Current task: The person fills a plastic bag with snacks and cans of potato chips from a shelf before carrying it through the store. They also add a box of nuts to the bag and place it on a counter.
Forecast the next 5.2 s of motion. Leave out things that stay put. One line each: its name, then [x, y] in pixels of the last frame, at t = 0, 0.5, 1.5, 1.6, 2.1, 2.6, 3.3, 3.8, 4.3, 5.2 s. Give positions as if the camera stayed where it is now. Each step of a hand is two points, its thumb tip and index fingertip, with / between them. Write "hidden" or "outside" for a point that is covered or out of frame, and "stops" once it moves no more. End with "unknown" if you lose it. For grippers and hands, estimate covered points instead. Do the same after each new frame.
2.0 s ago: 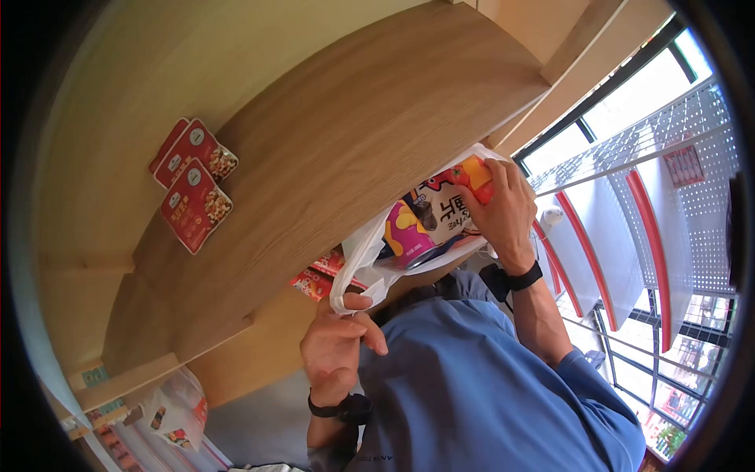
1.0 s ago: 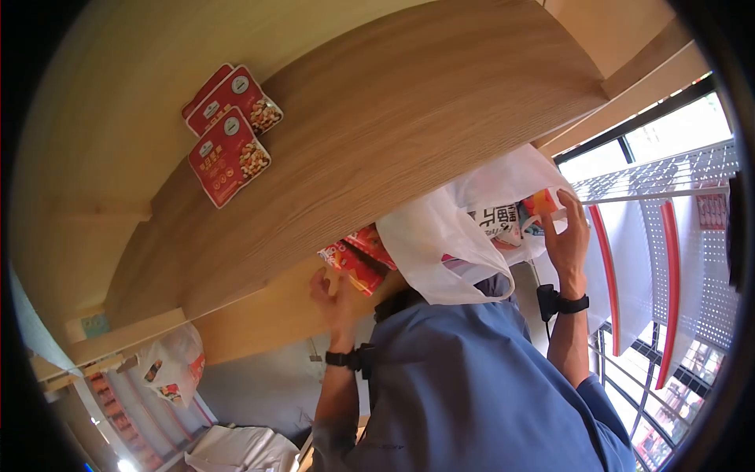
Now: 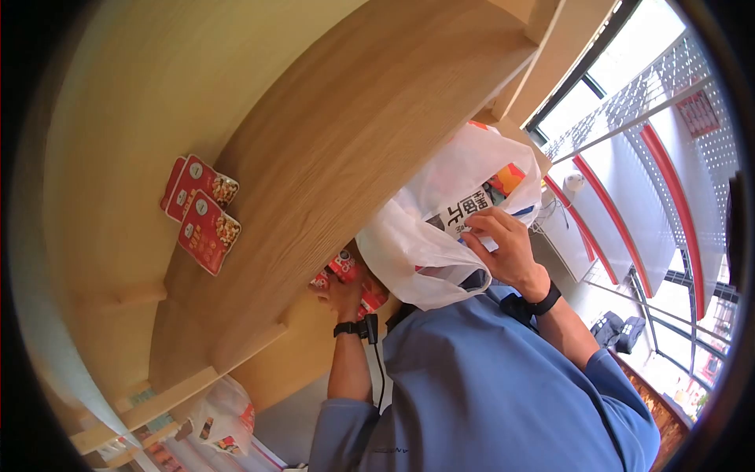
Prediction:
white plastic bag with chip cans: [446, 218] [454, 212] [452, 196] [452, 196] [452, 196] [449, 200] [459, 210] [432, 236] [452, 224] [442, 232]
red potato chip can: [361, 274] [407, 267] [548, 240] [551, 236] [524, 239] [510, 249] [463, 248] [416, 213] [474, 209] [474, 209]
red potato chip can: [349, 287] [388, 344] [622, 258] [623, 253] [585, 259] [567, 271] [534, 277] [498, 197] [512, 270] [518, 286]
left hand: [363, 271]/[331, 271] [358, 358]/[342, 332] [544, 290]/[517, 242] [506, 287]/[483, 253] [510, 277]/[490, 247] [496, 268]/[472, 239] [389, 333]/[374, 289] [369, 365]/[357, 312] [361, 353]/[349, 298] [336, 366]/[330, 304]
right hand: [469, 236]/[474, 226] [482, 265]/[490, 250] [594, 295]/[535, 265] [598, 289]/[542, 263] [583, 280]/[531, 252] [576, 285]/[526, 259] [550, 284]/[492, 265] [518, 196]/[491, 168] [536, 280]/[485, 267] [530, 303]/[510, 260]

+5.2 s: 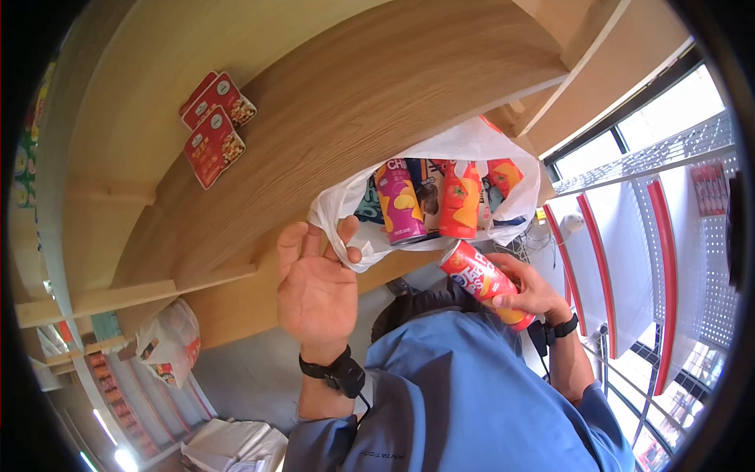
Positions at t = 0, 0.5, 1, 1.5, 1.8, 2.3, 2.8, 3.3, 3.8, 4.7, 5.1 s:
white plastic bag with chip cans: [427, 198] [445, 186] [440, 195] [389, 219] [358, 241] [307, 260] [298, 274] [312, 265] [369, 217] [408, 221] [426, 214]
red potato chip can: [487, 284] [501, 229] [463, 218] [425, 187] [396, 210] [404, 213] stops
stack of red nut packets: [217, 129] [217, 129] [217, 129] [217, 129] [217, 129] [217, 129] [210, 136] [269, 137] [388, 264] [337, 235] [337, 235]
left hand: [284, 277]/[300, 219] [312, 274]/[332, 218] [306, 291]/[325, 232] [246, 352]/[260, 300] [230, 345]/[238, 300] [229, 346]/[240, 301] [243, 344]/[251, 311] [234, 336]/[248, 295] [229, 328]/[248, 275] [240, 337]/[261, 276] [232, 325]/[255, 266]
right hand: [494, 303]/[487, 259] [519, 229]/[505, 218] [471, 235]/[480, 193] [378, 203]/[387, 174] [364, 224]/[367, 186] [303, 202]/[304, 166] [192, 154]/[206, 84] [247, 142]/[260, 111] [382, 253]/[392, 214] [486, 258]/[494, 243] [521, 265]/[525, 262]

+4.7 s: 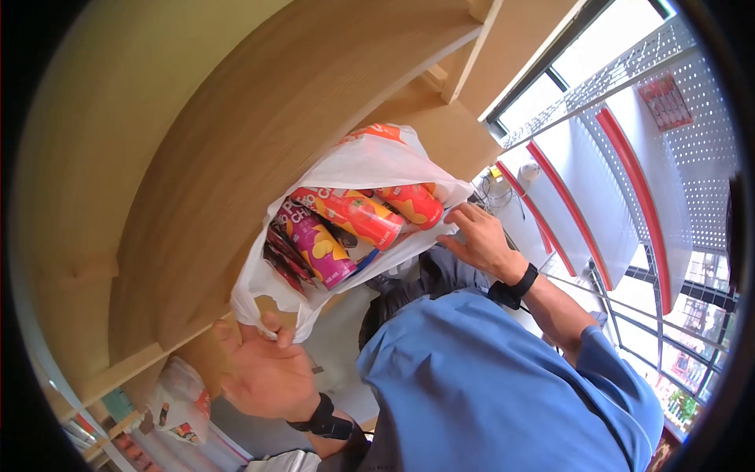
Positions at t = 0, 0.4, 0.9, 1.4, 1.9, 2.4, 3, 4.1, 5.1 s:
white plastic bag with chip cans: [352, 222] [375, 204] [348, 248] [274, 464] [297, 449] [355, 439] [404, 406] [305, 455] [270, 451]
white plastic bag full of snack packets: [179, 402] [179, 402] [179, 402] [179, 402] [179, 402] [179, 402] [179, 402] [185, 429] [196, 437]
left hand: [219, 384]/[220, 320] [206, 376]/[208, 314] outside/[200, 427] outside [329, 462]/[325, 445] [386, 455]/[383, 453] [408, 415]/[407, 409] [328, 471]/[329, 468] [274, 456]/[276, 453]
right hand: [444, 235]/[448, 217] [480, 232]/[485, 227] [537, 176]/[461, 104] outside/[248, 411] [345, 465]/[330, 462] [364, 463]/[362, 467] [164, 427]/[145, 416] [164, 450]/[164, 451] [181, 459]/[181, 461]

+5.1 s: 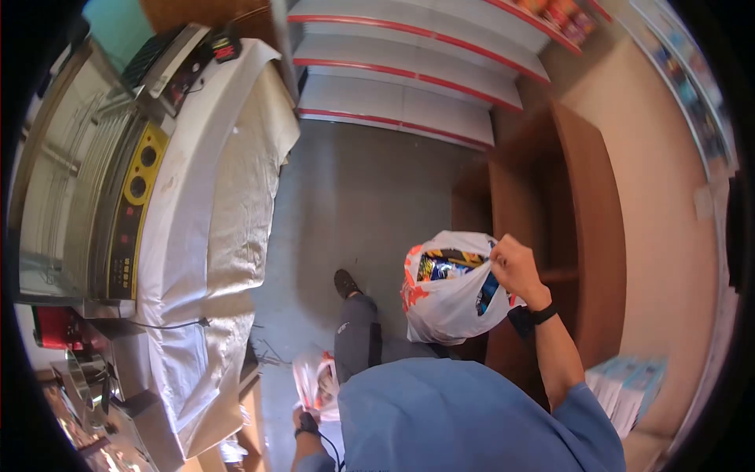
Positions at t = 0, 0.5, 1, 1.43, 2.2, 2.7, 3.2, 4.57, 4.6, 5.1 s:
white plastic bag with chip cans: [316, 385] [286, 269] [322, 292] [371, 307] [310, 190] [397, 106] [421, 107] [443, 157] [443, 157] [460, 158]
white plastic bag full of snack packets: [454, 287] [408, 178] [350, 153] [325, 133] stops
left hand: [308, 402]/[311, 403] [268, 327]/[272, 324] [317, 315]/[311, 321] [358, 339]/[341, 348] [311, 174]/[312, 180] [374, 78]/[381, 87] [422, 72]/[420, 80] [363, 167]/[357, 183] [364, 168]/[357, 184] [366, 185]/[360, 201]
right hand: [499, 262]/[498, 259] [426, 160]/[423, 159] [355, 110]/[353, 113] [326, 91]/[326, 94] [408, 128]/[407, 128] [376, 114]/[377, 112] [421, 104]/[417, 108] [473, 138]/[473, 143] [476, 139]/[475, 144] [483, 139]/[484, 143]

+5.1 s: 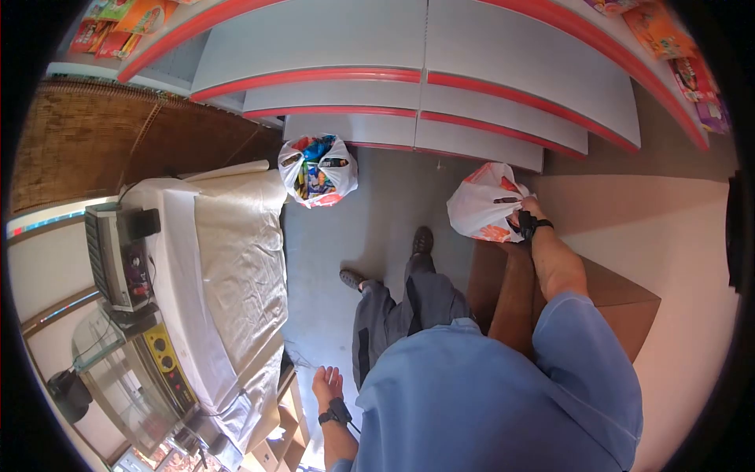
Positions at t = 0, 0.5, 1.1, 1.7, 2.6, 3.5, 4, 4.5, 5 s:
left hand: [319, 368]/[321, 366] [317, 359]/[319, 357] [319, 356]/[320, 354] [323, 361]/[322, 360] [368, 378]/[374, 374] [271, 406]/[270, 391] [377, 442]/[378, 440] [352, 415]/[353, 409] [306, 407]/[316, 398]
right hand: [516, 201]/[517, 203] [465, 216]/[467, 212] [403, 264]/[406, 260] [337, 273]/[340, 266] [354, 226]/[358, 226] [287, 413]/[275, 413] [295, 331]/[293, 325] [306, 381]/[309, 385] [301, 406]/[304, 404]

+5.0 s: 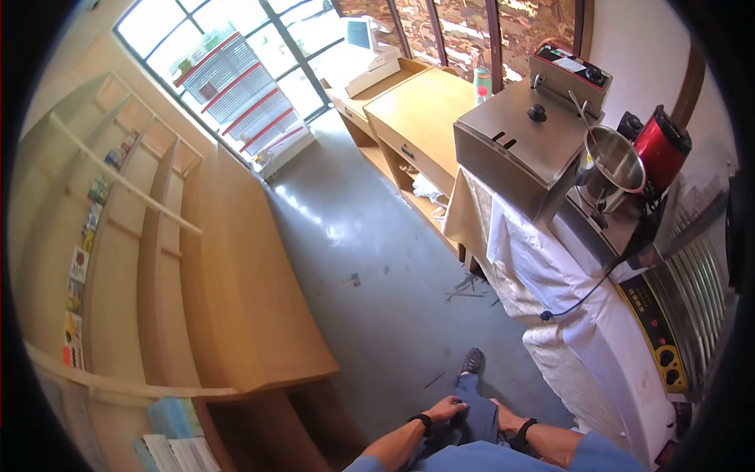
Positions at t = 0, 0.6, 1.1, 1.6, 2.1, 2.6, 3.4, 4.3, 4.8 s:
left hand: [466, 403]/[459, 401] [469, 380]/[460, 387] [418, 356]/[419, 365] [385, 325]/[388, 335] [383, 283]/[382, 294] [398, 256]/[396, 270] [378, 205]/[385, 208] [392, 200]/[396, 205] [395, 199]/[397, 206]
right hand: [478, 422]/[474, 412] [465, 404]/[471, 394] [431, 372]/[440, 361] [395, 346]/[398, 339] [392, 291]/[391, 290] unknown

